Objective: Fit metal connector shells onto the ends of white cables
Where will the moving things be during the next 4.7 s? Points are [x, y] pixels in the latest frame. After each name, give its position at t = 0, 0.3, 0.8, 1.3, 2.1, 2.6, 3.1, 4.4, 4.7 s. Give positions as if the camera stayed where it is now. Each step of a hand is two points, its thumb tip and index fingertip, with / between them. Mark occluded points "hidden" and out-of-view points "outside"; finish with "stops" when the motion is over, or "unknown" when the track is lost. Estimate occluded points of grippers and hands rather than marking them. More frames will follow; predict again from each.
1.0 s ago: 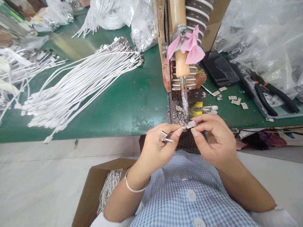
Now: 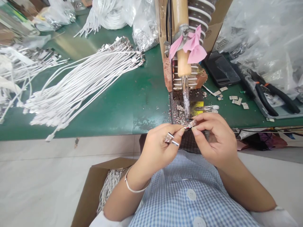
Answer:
bunch of white cables with metal USB plugs: [176, 134] [176, 135] [179, 147] [183, 158] [181, 159] [181, 153] [180, 151] [183, 162] [184, 163]
left hand: [183, 132]/[186, 132] [182, 133]/[186, 132] [185, 145]/[186, 151] [183, 160]/[186, 158] [181, 155]/[177, 167] [181, 149]/[180, 156] [181, 148]/[179, 155] [185, 160]/[184, 165] [184, 160]/[184, 165]
right hand: [195, 130]/[195, 131] [195, 133]/[196, 133] [202, 144]/[202, 143] [193, 160]/[195, 163] [196, 144]/[201, 155] [197, 141]/[197, 148] [197, 141]/[192, 143] [196, 153]/[194, 156] [197, 157]/[190, 160]

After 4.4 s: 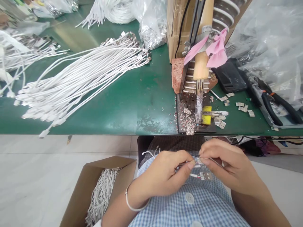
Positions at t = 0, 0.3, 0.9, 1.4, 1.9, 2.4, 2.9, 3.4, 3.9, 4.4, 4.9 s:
bunch of white cables with metal USB plugs: [190, 167] [190, 168] [187, 154] [190, 143] [192, 137] [193, 137] [192, 138] [191, 147] [191, 160] [190, 173] [189, 183]
left hand: [193, 165]/[190, 171] [191, 165]/[190, 170] [187, 152]/[188, 155] [189, 139]/[190, 144] [191, 133]/[192, 138] [192, 132]/[191, 138] [192, 133]/[192, 139] [191, 142]/[191, 148] [193, 156]/[191, 162] [191, 173]/[191, 174] [189, 182]/[189, 182]
right hand: [203, 159]/[203, 162] [205, 162]/[196, 165] [204, 150]/[205, 153] [205, 138]/[206, 141] [206, 132]/[207, 135] [208, 134]/[208, 136] [208, 135]/[209, 138] [208, 146]/[209, 148] [210, 157]/[211, 160] [210, 166]/[211, 170] [208, 172]/[210, 178]

